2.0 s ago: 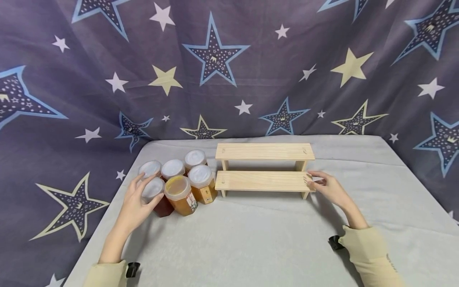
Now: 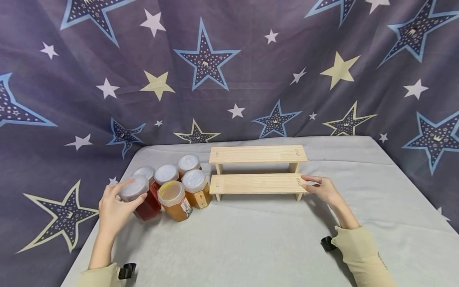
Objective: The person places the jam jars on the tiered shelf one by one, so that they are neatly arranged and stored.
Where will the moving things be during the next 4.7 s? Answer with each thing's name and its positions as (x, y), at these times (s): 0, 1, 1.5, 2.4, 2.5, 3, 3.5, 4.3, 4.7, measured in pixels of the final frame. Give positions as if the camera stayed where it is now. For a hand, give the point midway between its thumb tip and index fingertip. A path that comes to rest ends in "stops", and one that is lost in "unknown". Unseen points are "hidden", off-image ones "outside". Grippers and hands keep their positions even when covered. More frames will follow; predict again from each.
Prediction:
dark red jam jar: (141, 199) (137, 175) (157, 167) (198, 160) (202, 159) (228, 155) (252, 149) (275, 141) (281, 140)
left hand: (135, 188) (131, 163) (150, 155) (194, 148) (198, 148) (225, 145) (251, 137) (275, 129) (281, 128)

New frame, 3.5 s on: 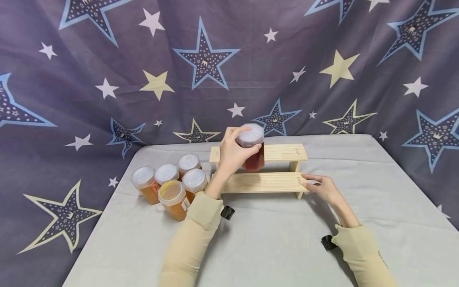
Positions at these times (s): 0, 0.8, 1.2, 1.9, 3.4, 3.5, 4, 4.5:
dark red jam jar: (252, 148) (275, 140) (281, 139) (287, 137) stops
left hand: (251, 136) (275, 128) (281, 127) (284, 128) (244, 173) (238, 175) (208, 178) (190, 183)

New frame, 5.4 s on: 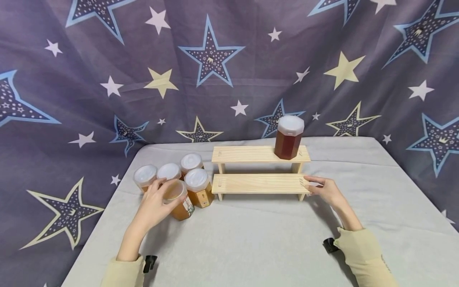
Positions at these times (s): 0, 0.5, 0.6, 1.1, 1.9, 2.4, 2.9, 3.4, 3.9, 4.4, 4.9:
orange jam jar with yellowish lid: (177, 200) (177, 200) (177, 200) (178, 200) (177, 200) (175, 200) (173, 195) (168, 188) (167, 176) (181, 166) (200, 161)
left hand: (177, 189) (176, 189) (176, 189) (176, 191) (175, 190) (171, 189) (169, 184) (162, 176) (161, 164) (177, 154) (197, 149)

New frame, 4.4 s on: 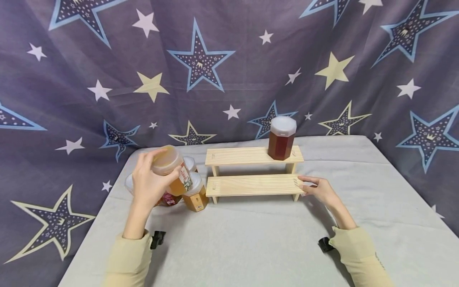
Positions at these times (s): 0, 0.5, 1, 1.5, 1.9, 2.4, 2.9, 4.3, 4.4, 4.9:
orange jam jar with yellowish lid: (173, 171) (193, 165) (210, 160) (226, 154) (236, 150) (248, 144) (252, 141) stops
left hand: (169, 159) (189, 153) (206, 149) (224, 142) (235, 137) (247, 132) (251, 129) (244, 132) (243, 134) (232, 142)

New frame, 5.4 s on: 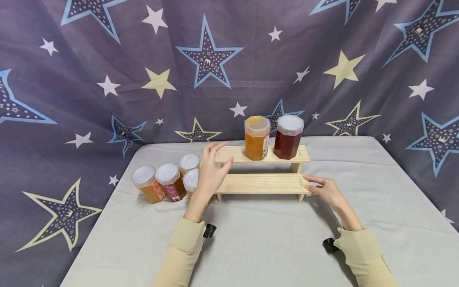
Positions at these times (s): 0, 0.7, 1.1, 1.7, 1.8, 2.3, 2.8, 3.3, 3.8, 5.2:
amber jam jar with white lid and tan label: (196, 187) (196, 187) (196, 187) (200, 189) (200, 189) (200, 189) (201, 189) (200, 188) (200, 188) (197, 176)
left hand: (225, 151) (208, 163) (202, 170) (198, 176) (198, 177) (196, 178) (197, 179) (197, 179) (197, 180) (191, 166)

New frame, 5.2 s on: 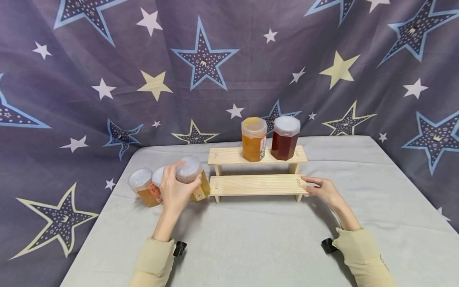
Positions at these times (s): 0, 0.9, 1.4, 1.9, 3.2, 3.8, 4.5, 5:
amber jam jar with white lid and tan label: (194, 179) (207, 159) (213, 153) (220, 146) (228, 141) stops
left hand: (188, 168) (201, 149) (208, 142) (215, 135) (226, 130) (225, 131) (218, 141) (214, 152)

